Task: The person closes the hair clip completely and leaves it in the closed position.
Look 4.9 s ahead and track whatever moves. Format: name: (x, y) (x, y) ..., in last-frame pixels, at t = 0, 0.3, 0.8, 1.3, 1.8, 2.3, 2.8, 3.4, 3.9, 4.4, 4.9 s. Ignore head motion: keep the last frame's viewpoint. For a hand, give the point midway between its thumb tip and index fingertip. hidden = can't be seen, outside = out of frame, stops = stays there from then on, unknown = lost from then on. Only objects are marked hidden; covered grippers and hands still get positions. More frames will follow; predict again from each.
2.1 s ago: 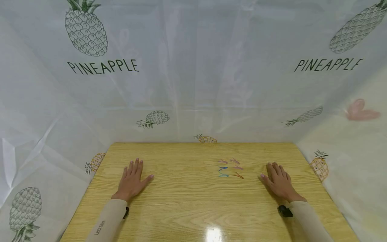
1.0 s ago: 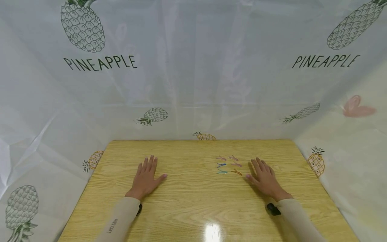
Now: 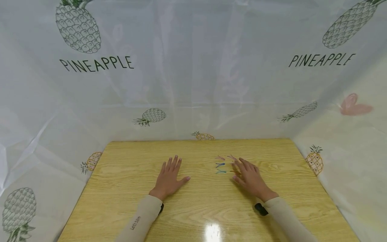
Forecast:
light blue hair clip: (221, 171) (221, 171) (221, 171) (221, 171) (221, 171) (221, 171) (220, 172) (207, 177) (201, 180) (197, 184) (195, 189)
left hand: (185, 170) (193, 171) (202, 173) (210, 176) (215, 176) (219, 176) (217, 177) (206, 178) (199, 184) (194, 188) (191, 194)
right hand: (236, 171) (233, 172) (228, 173) (226, 174) (226, 175) (226, 176) (224, 177) (213, 182) (206, 185) (201, 188) (198, 192)

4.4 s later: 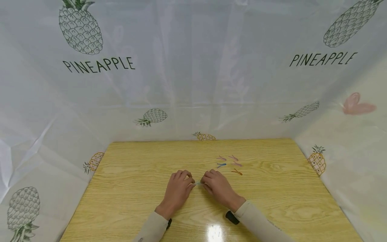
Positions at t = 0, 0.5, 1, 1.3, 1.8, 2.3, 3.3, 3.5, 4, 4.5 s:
light blue hair clip: (198, 184) (196, 189) (195, 191) (194, 192) (194, 189) (191, 186) (178, 181) stops
left hand: (196, 188) (192, 194) (192, 197) (191, 197) (191, 195) (188, 192) (176, 186) (175, 186) (176, 185) (185, 183)
right hand: (202, 188) (199, 192) (199, 195) (198, 196) (196, 193) (193, 191) (180, 186) (178, 185) (179, 184) (188, 179)

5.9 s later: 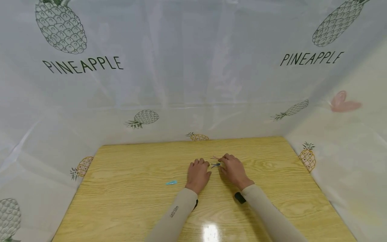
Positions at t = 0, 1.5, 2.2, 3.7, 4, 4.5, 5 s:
dark blue hair clip: (216, 165) (209, 167) (194, 176) (189, 189) (190, 190) (188, 189) (186, 187)
left hand: (211, 172) (207, 168) (193, 179) (186, 195) stops
right hand: (220, 167) (213, 172) (200, 180) (192, 193) (193, 194) (192, 193) (190, 191)

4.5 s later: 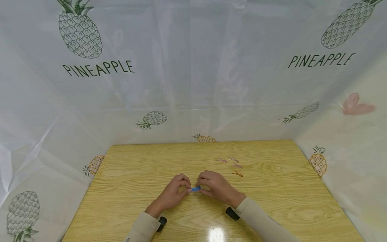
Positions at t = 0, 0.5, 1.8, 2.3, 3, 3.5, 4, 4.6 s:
dark blue hair clip: (195, 190) (193, 187) (181, 177) stops
left hand: (192, 195) (190, 193) (178, 181) (175, 182) (175, 180) (188, 178) (210, 181) (224, 179)
right hand: (198, 193) (196, 191) (184, 181) (180, 180) (181, 179) (194, 176) (216, 176) (237, 176)

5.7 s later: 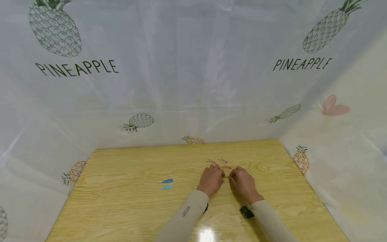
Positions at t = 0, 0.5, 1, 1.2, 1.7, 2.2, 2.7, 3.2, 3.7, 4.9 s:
orange hair clip: (227, 177) (216, 178) (204, 181) (200, 182) (193, 185) (190, 190) (190, 194) (189, 192) (185, 187) (179, 186)
left hand: (226, 182) (215, 182) (203, 185) (199, 186) (192, 190) (189, 196) (189, 199) (188, 198) (182, 192) (178, 190)
right hand: (232, 182) (221, 184) (209, 186) (204, 187) (198, 189) (195, 194) (194, 198) (192, 196) (187, 191) (180, 189)

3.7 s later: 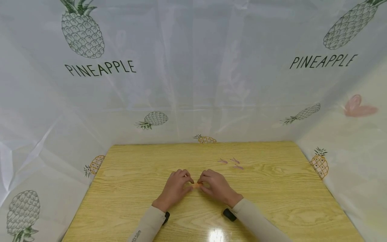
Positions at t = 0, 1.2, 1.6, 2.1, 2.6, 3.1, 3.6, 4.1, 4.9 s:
orange hair clip: (197, 185) (191, 183) (191, 183) hidden hidden hidden hidden (188, 184) hidden
pink hair clip: (223, 161) (223, 161) (223, 161) (223, 161) (223, 161) (223, 161) (223, 160) (223, 161) (213, 168)
left hand: (194, 190) (190, 187) (191, 187) (197, 182) (211, 174) (216, 168) (219, 166) (221, 167) (212, 174)
right hand: (199, 189) (192, 186) (192, 186) (203, 178) (219, 168) (227, 164) (227, 165) (226, 165) (216, 174)

